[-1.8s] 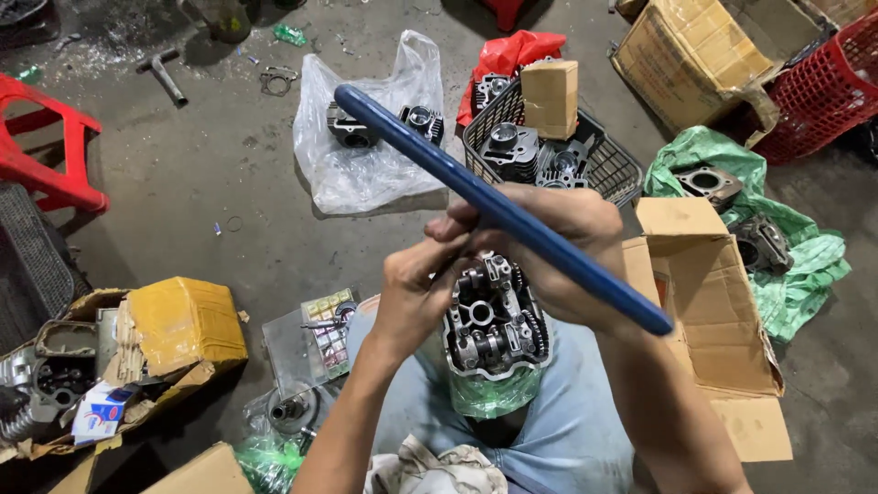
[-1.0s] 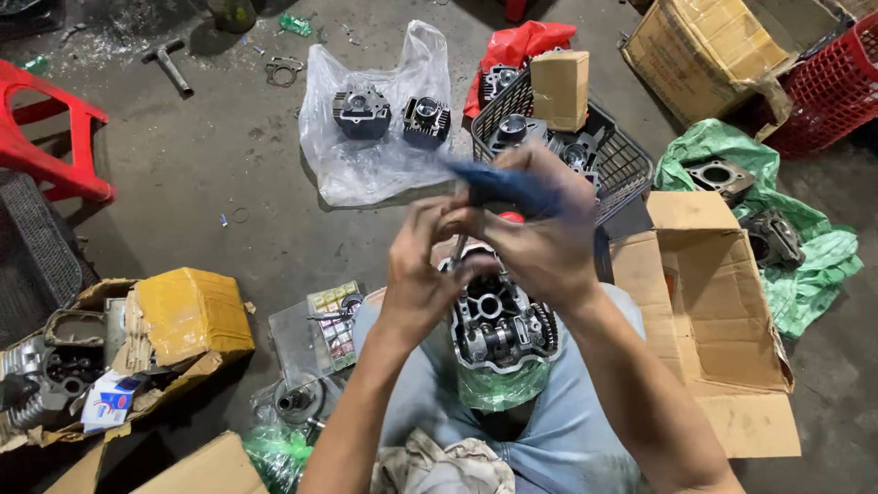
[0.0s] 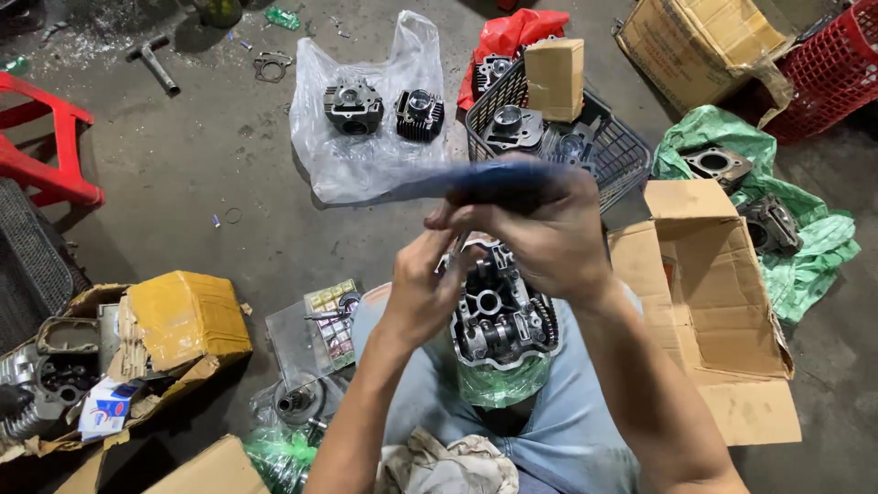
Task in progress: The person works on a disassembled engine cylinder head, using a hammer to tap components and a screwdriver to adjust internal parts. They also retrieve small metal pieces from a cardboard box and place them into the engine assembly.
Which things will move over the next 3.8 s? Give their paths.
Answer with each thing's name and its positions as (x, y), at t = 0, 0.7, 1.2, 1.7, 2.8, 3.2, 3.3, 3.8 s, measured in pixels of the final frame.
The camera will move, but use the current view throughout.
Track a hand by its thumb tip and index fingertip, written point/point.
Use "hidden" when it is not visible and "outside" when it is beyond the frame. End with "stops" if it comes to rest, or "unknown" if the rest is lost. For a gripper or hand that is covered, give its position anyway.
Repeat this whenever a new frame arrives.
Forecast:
blue T-handle socket wrench: (491, 184) (482, 190) (497, 179) (536, 197) (593, 227) (595, 245) (586, 226) (589, 222)
left hand: (479, 255)/(471, 212) (480, 246)/(488, 211) (482, 244)/(485, 218) (490, 253)/(498, 226) (553, 286)/(549, 225) (555, 275)/(550, 247) (543, 262)/(548, 247) (532, 277)/(544, 238)
right hand: (457, 217)/(456, 178) (490, 210)/(490, 168) (472, 211)/(486, 174) (499, 217)/(483, 149) (562, 260)/(579, 218) (580, 233)/(572, 207) (588, 241)/(576, 206) (566, 244)/(555, 205)

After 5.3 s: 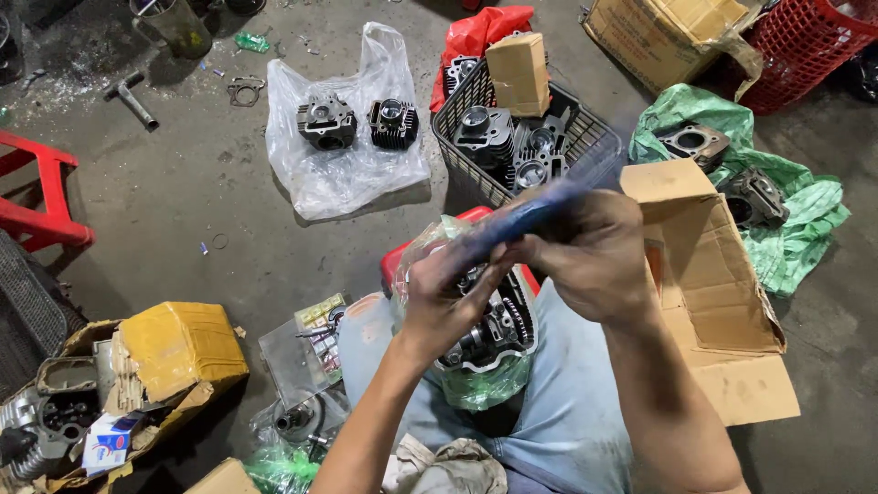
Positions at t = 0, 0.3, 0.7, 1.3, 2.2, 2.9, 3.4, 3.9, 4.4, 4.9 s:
blue T-handle socket wrench: (528, 217) (544, 216) (566, 234) (538, 207) (601, 83) (445, 223) (430, 211) (392, 207) (421, 180) (454, 244)
twin-cam cylinder head in green plastic wrap: (486, 318) (486, 318) (486, 318) (459, 297) (386, 280) (386, 280) (386, 280) (439, 296) (466, 300) (467, 302)
left hand: (501, 269)/(504, 247) (506, 273)/(509, 244) (488, 289)/(478, 251) (423, 311)/(408, 279) (434, 274)/(396, 222) (428, 259)/(440, 232) (431, 261)/(436, 229) (411, 315)/(416, 277) (424, 302)/(423, 264) (436, 293)/(447, 268)
right hand: (504, 250)/(502, 220) (551, 245)/(538, 163) (605, 253)/(480, 170) (562, 255)/(495, 200) (602, 181)/(593, 159) (431, 203)/(397, 183) (431, 199)/(389, 161) (389, 216)/(385, 181) (457, 192)/(435, 159) (471, 234)/(413, 200)

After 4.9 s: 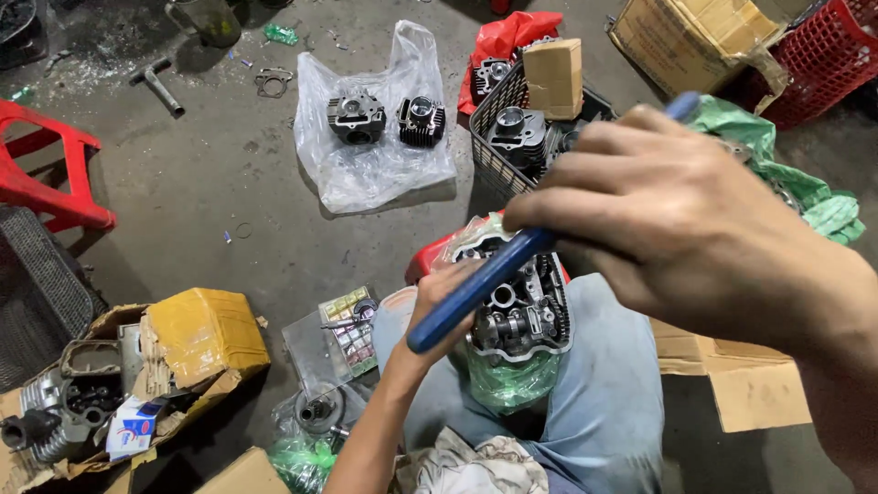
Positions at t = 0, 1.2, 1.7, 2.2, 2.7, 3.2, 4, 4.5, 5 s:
blue T-handle socket wrench: (521, 247) (542, 218) (509, 225) (571, 168) (558, 133) (606, 161) outside outside (613, 451)
twin-cam cylinder head in green plastic wrap: (513, 302) (504, 270) (543, 287) (543, 287) (543, 287) (509, 288) (500, 289) (486, 301) (467, 304)
left hand: (482, 291)/(494, 267) (442, 286)/(422, 253) (490, 284)/(488, 257) (525, 231)/(532, 211) (524, 231)/(532, 214) (420, 290)/(425, 258) (433, 293)/(431, 275) (419, 294)/(418, 268) (410, 301)/(404, 281)
right hand: (576, 245)/(521, 209) (518, 270)/(536, 226) (545, 217)/(519, 196) (629, 146)/(584, 139) (599, 146)/(573, 99) (593, 180)/(586, 139) (815, 103)/(851, 101) outside (616, 472)/(611, 475)

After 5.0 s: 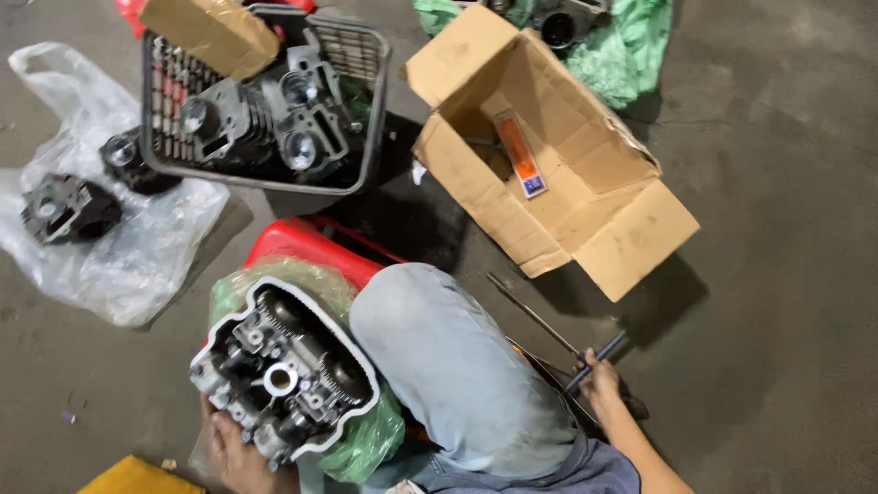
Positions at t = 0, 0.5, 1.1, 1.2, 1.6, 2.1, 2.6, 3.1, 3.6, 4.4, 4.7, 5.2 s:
twin-cam cylinder head in green plastic wrap: (285, 375) (278, 378) (234, 415) (229, 420) (275, 378) (275, 402) (259, 387) (264, 377) (272, 363) (272, 363) (256, 381) (303, 353)
metal feeler gauge: (487, 144) (487, 144) (487, 144) (487, 144) (487, 144) (487, 144) (487, 144) (479, 157) (511, 121) (244, 447) (233, 453) (412, 437)
left hand: (220, 419)/(211, 393) (225, 407)/(213, 379) (194, 421)/(164, 400) (185, 421)/(138, 407) (228, 362)/(230, 344) (224, 397)/(218, 353) (207, 410)/(198, 369) unknown
right hand: (593, 351)/(591, 354) (507, 294)/(503, 256) (258, 354)/(225, 312) (259, 355)/(224, 310) (272, 352)/(251, 297) (281, 363)/(256, 312) (392, 271)/(370, 243) (495, 165)/(493, 169) (503, 136)/(508, 123) (263, 445)/(226, 446) (231, 448)/(226, 441) (407, 413)/(404, 375)

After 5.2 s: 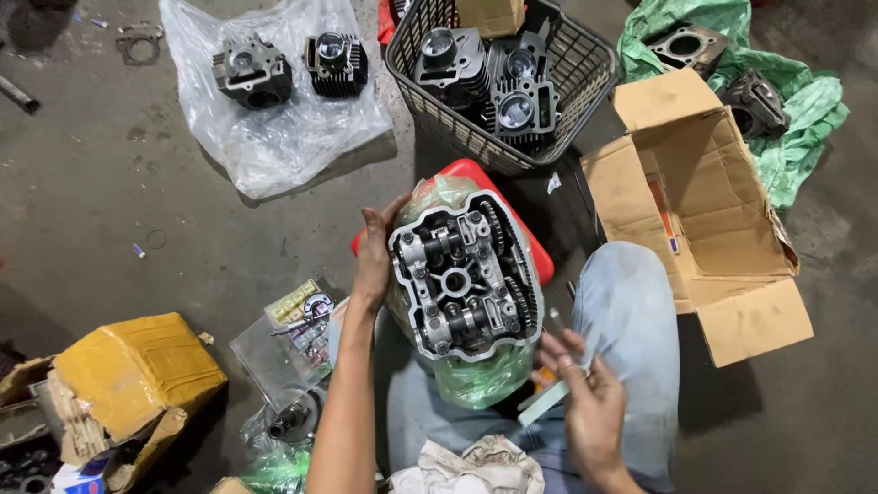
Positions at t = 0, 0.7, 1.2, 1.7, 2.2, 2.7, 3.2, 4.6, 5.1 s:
twin-cam cylinder head in green plastic wrap: (464, 280) (473, 292) (475, 292) (484, 287) (484, 287) (480, 288) (477, 287) (497, 297) (490, 285)
metal feeler gauge: (565, 384) (577, 348) (581, 236) (695, 234) (633, 252) (506, 274) (501, 270) (565, 221) (562, 218)
left hand: (365, 214)/(408, 196) (408, 274)/(411, 245) (421, 349)/(409, 319) (402, 333)/(367, 298) (401, 285)/(391, 257) (412, 281)/(419, 251) (412, 262)/(422, 253) (416, 291)/(413, 272) (435, 281)/(403, 254)
right hand: (570, 363)/(570, 332) (570, 328)/(564, 298) (570, 240)/(545, 225) (683, 236)/(687, 233) (627, 264)/(628, 257) (506, 287)/(509, 273) (501, 283)/(503, 278) (573, 244)/(567, 228) (571, 241)/(565, 228)

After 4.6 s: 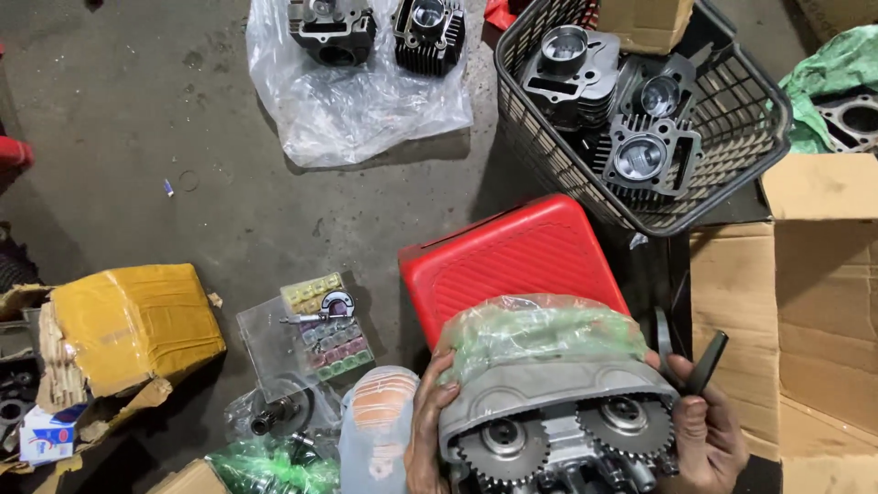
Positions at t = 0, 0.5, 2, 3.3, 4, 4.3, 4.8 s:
twin-cam cylinder head in green plastic wrap: (560, 425) (559, 419) (529, 432) (543, 442) outside stops
metal feeler gauge: (690, 373) (686, 366) (570, 454) (534, 419) outside outside (609, 483)
left hand: (468, 431)/(467, 390) (513, 477)/(465, 378) (456, 412)/(473, 400) (468, 409)/(487, 415) outside outside (487, 479)/(488, 455)
right hand: (689, 404)/(680, 368) (687, 398)/(677, 366) (582, 480)/outside (545, 452)/(539, 442) outside outside outside

